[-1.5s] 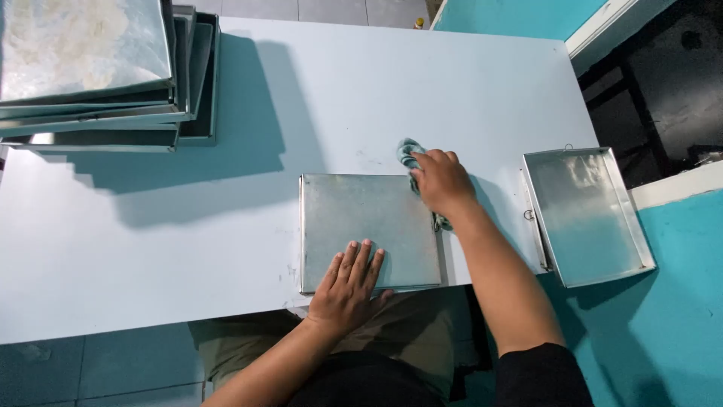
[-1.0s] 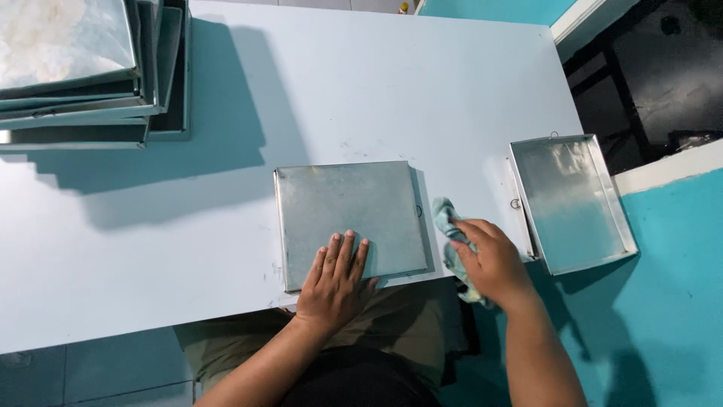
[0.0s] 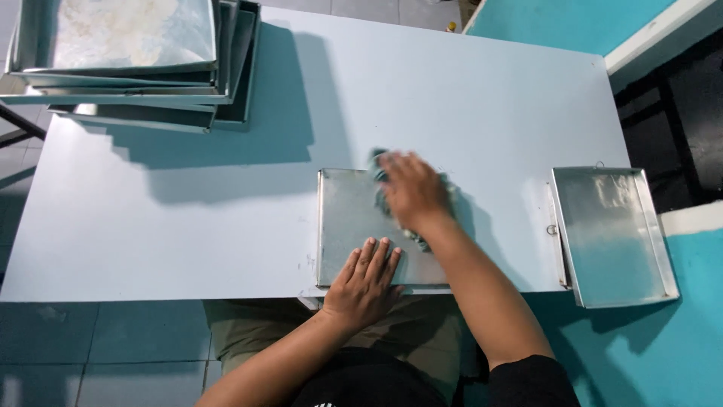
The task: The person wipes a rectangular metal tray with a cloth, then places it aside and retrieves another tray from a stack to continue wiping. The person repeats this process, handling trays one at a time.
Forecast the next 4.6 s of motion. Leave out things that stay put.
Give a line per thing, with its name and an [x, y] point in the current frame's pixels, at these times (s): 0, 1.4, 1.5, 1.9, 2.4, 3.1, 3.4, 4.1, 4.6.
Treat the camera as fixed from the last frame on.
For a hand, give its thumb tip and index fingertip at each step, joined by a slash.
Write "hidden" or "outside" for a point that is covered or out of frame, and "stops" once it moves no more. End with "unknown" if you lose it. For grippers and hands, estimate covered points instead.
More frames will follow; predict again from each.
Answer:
rectangular metal tray: [384, 228] [358, 236] [348, 241] [352, 263] [390, 156] [519, 258] [555, 250] [637, 239] [633, 244]
blue-green cloth: [409, 198] [465, 256] [468, 252] [462, 239] [474, 252] stops
left hand: [401, 290]/[400, 252] [380, 303]/[362, 251] [364, 310]/[352, 258] [340, 289]/[343, 278] [341, 210]/[334, 201] [444, 294]/[450, 272] [489, 310]/[489, 283] [427, 314]/[424, 259] [324, 264]/[300, 228]
right hand: [384, 186]/[383, 158] [443, 258]/[444, 242] [443, 247]/[443, 231] [431, 236]/[434, 213] [388, 282]/[398, 258] [584, 292]/[572, 286] [477, 297]/[505, 271] [549, 258]/[552, 250] [569, 251]/[576, 245]

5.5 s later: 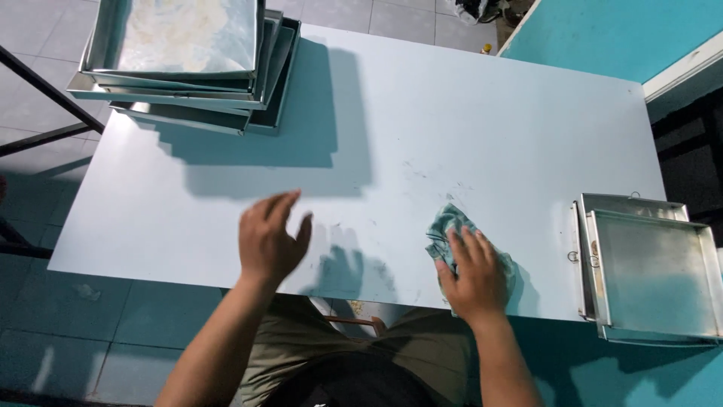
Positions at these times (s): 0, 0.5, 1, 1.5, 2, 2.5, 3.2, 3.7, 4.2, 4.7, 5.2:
rectangular metal tray with residue: [175, 25] [172, 19] [171, 12] [333, 44] [394, 219] [397, 231] [383, 228] [376, 229] stops
blue-green cloth: [465, 254] [452, 248] [454, 249] [467, 250] [532, 253] [528, 249] [471, 254] [459, 252] [461, 215] [440, 275] [445, 193]
left hand: [307, 219]/[299, 192] [265, 70]/[241, 64] [239, 70]/[238, 71] [317, 156]/[310, 157] [325, 277]/[324, 275] [381, 311]/[382, 282] [398, 296]/[396, 296] [391, 291]/[394, 294] stops
right hand: [438, 262]/[450, 234] [425, 252]/[424, 226] [426, 253]/[426, 227] [437, 248]/[434, 227] [508, 247]/[513, 230] [503, 242]/[508, 226] [449, 260]/[445, 252] [444, 255]/[440, 256] [447, 210]/[440, 203] [422, 287]/[424, 280] [428, 186]/[433, 201]

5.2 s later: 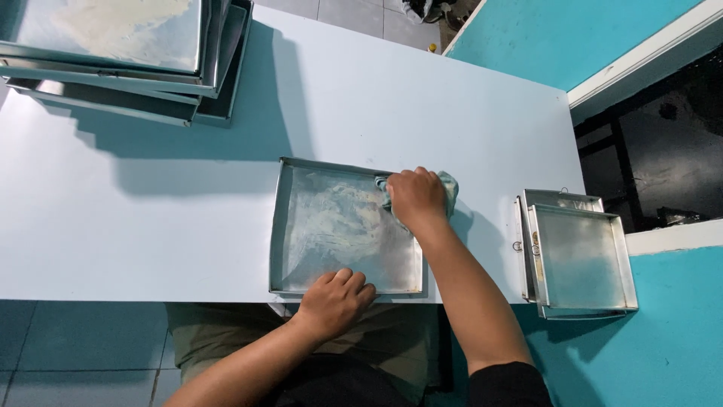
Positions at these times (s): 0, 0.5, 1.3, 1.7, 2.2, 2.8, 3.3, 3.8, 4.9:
blue-green cloth: [418, 194] [423, 247] [417, 245] [418, 211] [427, 209] [427, 284] [414, 285] [429, 217] [418, 196]
right hand: [393, 185]/[398, 200] [397, 247]/[402, 257] [394, 259]/[395, 256] [395, 217]/[393, 215] [405, 209]/[403, 212] [403, 278]/[396, 261] [382, 284]/[386, 276] [407, 213]/[407, 220] [391, 189]/[394, 188]

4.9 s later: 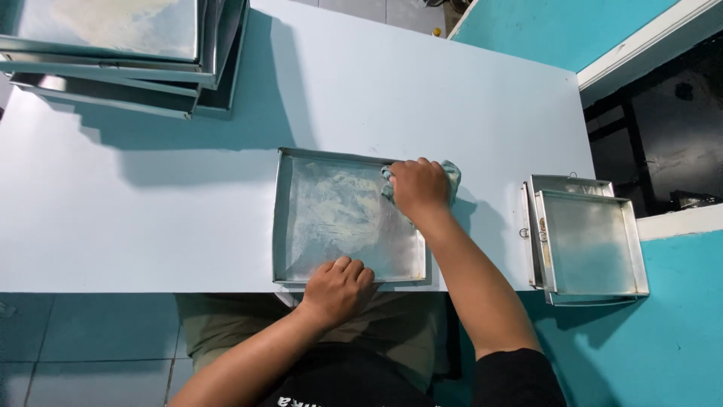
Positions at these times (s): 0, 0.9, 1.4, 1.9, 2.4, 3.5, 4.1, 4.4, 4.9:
blue-green cloth: [421, 184] [412, 179] [413, 258] [415, 201] [424, 216] [322, 163] [409, 180] [343, 168] [388, 178]
right hand: [394, 179]/[397, 177] [384, 175]/[385, 174] [386, 263]/[387, 263] [385, 199]/[391, 207] [399, 215]/[403, 226] [304, 165]/[297, 176] [382, 171]/[383, 179] [322, 163]/[321, 177] [353, 174]/[357, 173]

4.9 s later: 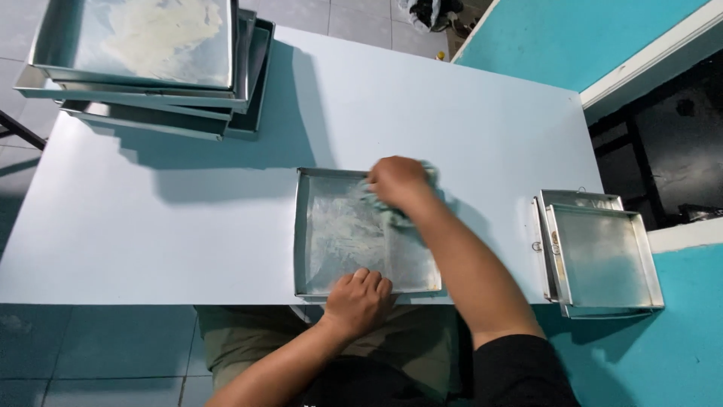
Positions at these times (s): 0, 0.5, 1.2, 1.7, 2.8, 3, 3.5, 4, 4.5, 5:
blue-green cloth: [401, 192] [429, 249] [428, 201] [431, 265] [431, 282] [429, 283] [393, 285] [384, 283] [377, 278] [419, 282]
left hand: [389, 287]/[378, 294] [388, 294]/[378, 291] [382, 292]/[376, 291] [387, 291]/[378, 290] [346, 274]/[336, 262] [295, 240]/[279, 245] [299, 240]/[292, 246] [292, 241]/[289, 248] stops
right hand: [368, 188]/[371, 187] [403, 243]/[405, 239] [405, 194]/[405, 193] [405, 267]/[406, 262] [402, 281]/[403, 276] [404, 282]/[403, 273] [368, 288]/[364, 285] [357, 291]/[351, 287] [344, 287]/[341, 284] [397, 283]/[389, 281]

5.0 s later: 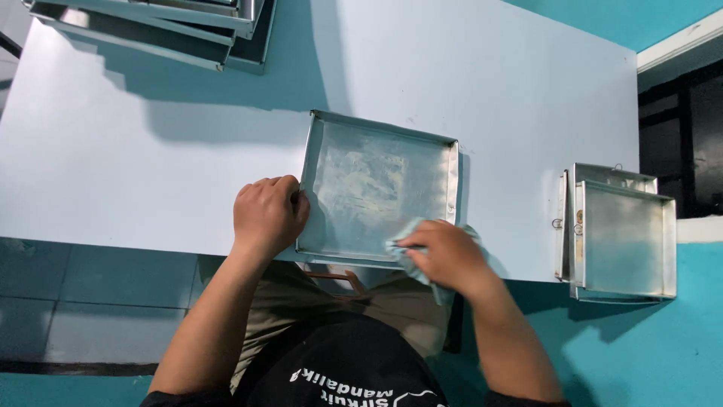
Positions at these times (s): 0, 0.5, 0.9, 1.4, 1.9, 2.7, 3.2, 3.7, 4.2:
blue-green cloth: [433, 253] [357, 239] [434, 247] [356, 237] [420, 246] [433, 245] [381, 243] [424, 248] [425, 239]
left hand: [298, 195]/[294, 202] [299, 198]/[293, 202] [301, 198]/[294, 202] [294, 196]/[288, 201] [298, 195]/[292, 201] [295, 196]/[291, 202] [291, 197]/[287, 202] [307, 190]/[283, 180] [384, 259]/[377, 252]
right hand: [409, 252]/[401, 249] [315, 239]/[315, 232] [412, 247]/[409, 241] [313, 236]/[312, 231] [388, 238]/[386, 233] [407, 236]/[404, 233] [354, 237]/[352, 233] [408, 242]/[417, 219] [412, 251]/[417, 231]

